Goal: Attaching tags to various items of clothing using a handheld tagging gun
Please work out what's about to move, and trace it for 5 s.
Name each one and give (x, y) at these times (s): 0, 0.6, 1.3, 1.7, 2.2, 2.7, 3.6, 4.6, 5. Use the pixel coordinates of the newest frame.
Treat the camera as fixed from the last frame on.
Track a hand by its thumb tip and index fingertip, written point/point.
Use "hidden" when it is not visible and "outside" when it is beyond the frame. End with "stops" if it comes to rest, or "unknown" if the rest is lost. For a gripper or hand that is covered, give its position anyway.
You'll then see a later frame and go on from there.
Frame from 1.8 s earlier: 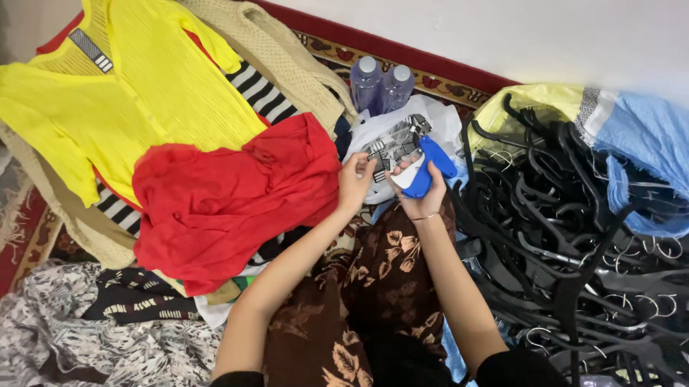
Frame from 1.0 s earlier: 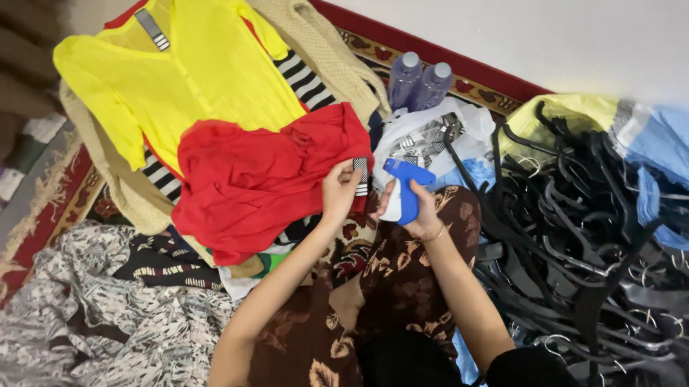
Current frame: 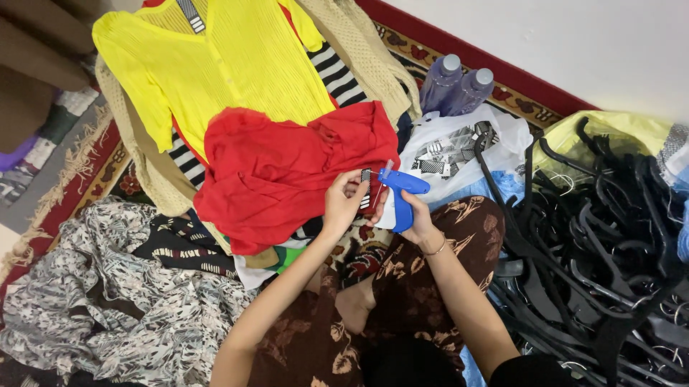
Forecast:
blue tagging gun: (401, 196) (398, 196) (396, 196) (392, 196) (387, 199) (360, 204) (341, 203) (337, 203) (334, 205)
black and white striped tag: (365, 189) (364, 189) (354, 193) (351, 194) hidden hidden hidden hidden hidden
red top: (289, 172) (289, 172) (289, 172) (289, 172) (288, 163) (282, 156) (276, 159) stops
left hand: (366, 183)/(361, 171) (363, 182)/(358, 172) (376, 190)/(369, 181) (371, 195)/(367, 181) (307, 191)/(306, 178) (300, 172)/(301, 169) (300, 181)/(301, 163) stops
right hand: (402, 190)/(379, 199) (401, 189)/(378, 199) (392, 190)/(373, 194) (390, 195)/(369, 193) (377, 195)/(362, 196) (353, 207)/(337, 204) (333, 206)/(319, 199) (318, 207)/(318, 207) (313, 208)/(318, 211)

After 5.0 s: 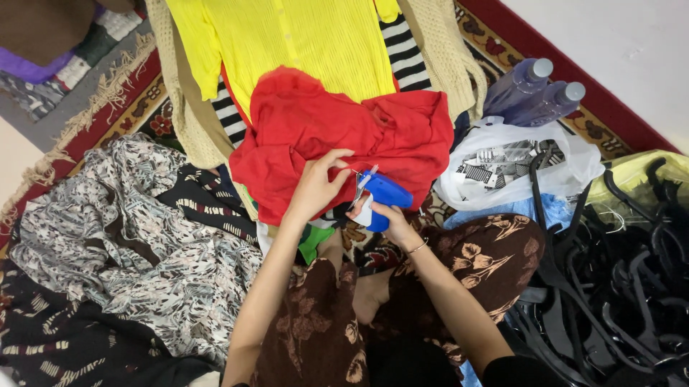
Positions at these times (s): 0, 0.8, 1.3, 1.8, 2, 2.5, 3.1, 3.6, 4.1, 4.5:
blue tagging gun: (380, 199) (377, 199) (376, 195) (382, 188) (381, 189) (380, 185) (372, 180) stops
right hand: (358, 198)/(360, 201) (352, 204)/(355, 186) (349, 197)/(352, 182) (362, 192)/(375, 179) (363, 191)/(377, 180) (364, 183)/(371, 173) (356, 180)/(362, 171) (352, 178)/(356, 179) stops

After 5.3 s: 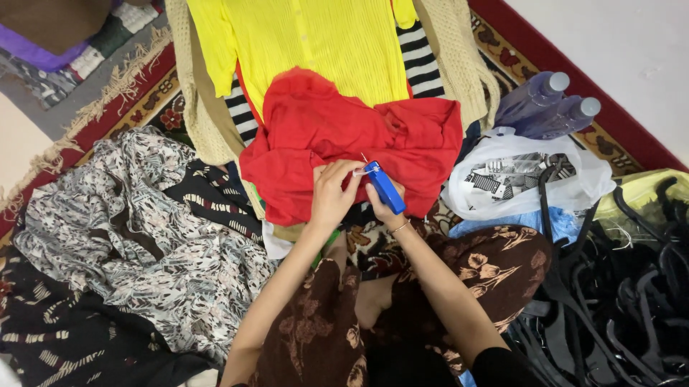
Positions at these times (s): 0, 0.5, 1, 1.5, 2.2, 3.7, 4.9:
blue tagging gun: (384, 188) (385, 191) (392, 197) (399, 193) (391, 189) (388, 199) (385, 208)
black and white striped tag: hidden hidden (360, 160) (370, 179) (367, 179) (367, 186) (367, 193)
left hand: (361, 173)/(365, 168) (362, 170)/(362, 167) (355, 162)/(354, 153) (366, 170)/(371, 158) (374, 172)/(368, 140) (370, 167)/(365, 146) (369, 167)/(365, 150)
right hand: (369, 182)/(373, 189) (366, 188)/(365, 187) (371, 195)/(369, 193) (378, 197)/(375, 197) (369, 191)/(368, 188) (370, 202)/(363, 212) (367, 209)/(361, 220)

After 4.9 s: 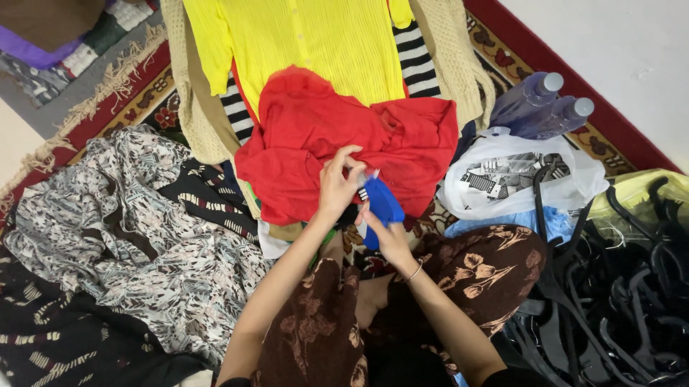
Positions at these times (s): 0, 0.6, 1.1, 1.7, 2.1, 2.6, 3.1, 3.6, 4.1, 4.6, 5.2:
blue tagging gun: (381, 206) (389, 218) (436, 173) (417, 169) (439, 139) (432, 59) (428, 75) (419, 76) (419, 59) outside outside
black and white striped tag: (363, 191) (362, 182) (360, 179) (360, 179) (359, 164) (344, 115) (340, 118) (338, 119) (336, 114) (303, 15) outside
red top: (340, 139) (340, 139) (342, 144) (343, 146) (342, 150) (337, 142) (336, 144) (333, 145) (333, 140) (315, 72) (301, 23)
left hand: (365, 166)/(361, 149) (359, 161)/(353, 133) (300, 162)/(309, 147) (283, 164)/(282, 158) (259, 137)/(259, 131) (235, 80)/(234, 74) (257, 102)/(256, 96) (257, 101)/(258, 95) (249, 88)/(248, 83) (192, 16)/(185, 8) outside
right hand: (363, 208)/(357, 218) (366, 223)/(366, 212) (416, 177)/(430, 169) (413, 178)/(421, 161) (427, 139)/(438, 133) (421, 60)/(430, 59) (406, 91)/(419, 75) (405, 109)/(419, 83) (393, 87)/(404, 59) outside outside

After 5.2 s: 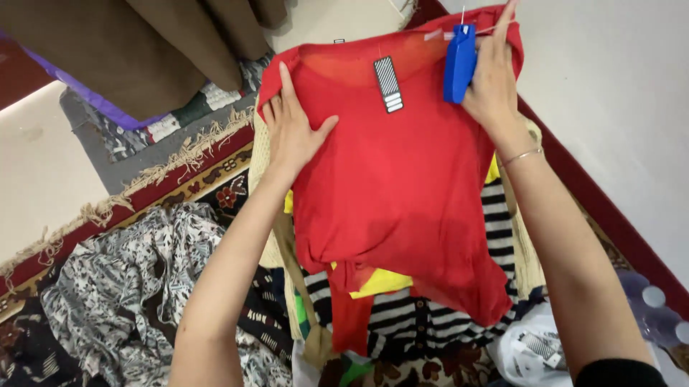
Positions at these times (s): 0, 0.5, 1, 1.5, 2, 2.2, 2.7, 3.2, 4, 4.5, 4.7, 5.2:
blue tagging gun: (460, 65) (435, 64) (453, 98) (491, 296) (510, 302) (572, 293) (532, 334) (599, 319) (581, 334) (545, 332) (576, 323) (549, 318)
red top: (393, 170) (399, 178) (392, 165) (394, 167) (399, 177) (399, 181) (401, 191) (404, 220) (405, 241) (401, 238) (407, 242) (400, 244)
left hand: (337, 116)/(279, 65) (328, 104)/(309, 77) (305, 134)/(302, 127) (334, 236)/(308, 223) (311, 222)/(310, 219) (298, 238)/(291, 219) (358, 300)/(329, 267) (308, 285)/(305, 264) (324, 303)/(343, 289) (379, 356)/(358, 302) (361, 328)/(349, 298) (356, 322)/(320, 298)
right hand: (464, 61)/(467, 50) (445, 80)/(447, 63) (447, 107)/(462, 67) (476, 289)/(498, 291) (486, 296)/(507, 295) (523, 277)/(543, 269) (488, 321)/(532, 301) (558, 296)/(577, 285) (547, 323)/(540, 306) (508, 328)/(507, 307) (547, 320)/(537, 305) (525, 315)/(545, 314)

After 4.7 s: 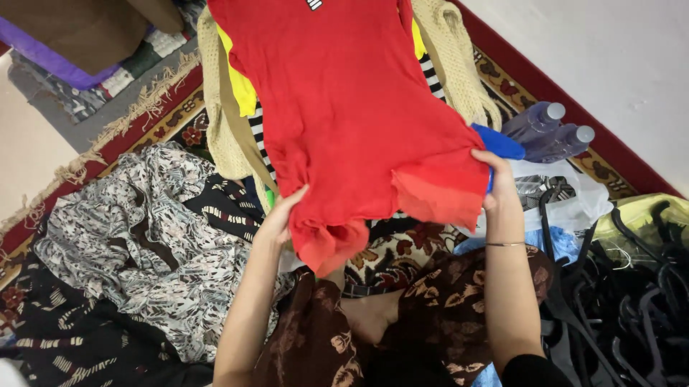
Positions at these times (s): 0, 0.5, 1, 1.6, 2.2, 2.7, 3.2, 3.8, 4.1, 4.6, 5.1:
blue tagging gun: (496, 147) (476, 153) (391, 171) (385, 184) (361, 189) (211, 234) (203, 238) (198, 249) (189, 258) (249, 231) (232, 243)
red top: (350, 118) (343, 120) (345, 122) (336, 104) stops
grey and white patterned blouse: (149, 247) (149, 247) (149, 247) (149, 247) (149, 247) (149, 247) (168, 261) (157, 263) (144, 271) (182, 259) (151, 241)
left hand: (314, 181)/(307, 174) (311, 182)/(273, 159) (364, 213)/(356, 161) (365, 212)/(351, 170) (304, 190)/(300, 172) (119, 291)/(99, 294) (134, 300)/(147, 305) (146, 280)/(160, 280) (147, 293)/(150, 284) (182, 298)/(192, 295) (152, 287)/(159, 267)
right hand: (472, 150)/(467, 148) (457, 155)/(474, 152) (396, 182)/(396, 155) (394, 198)/(390, 177) (346, 194)/(358, 183) (199, 253)/(199, 232) (195, 261)/(204, 236) (166, 272)/(191, 251) (171, 283)/(169, 266) (245, 255)/(247, 238) (197, 245)/(206, 241)

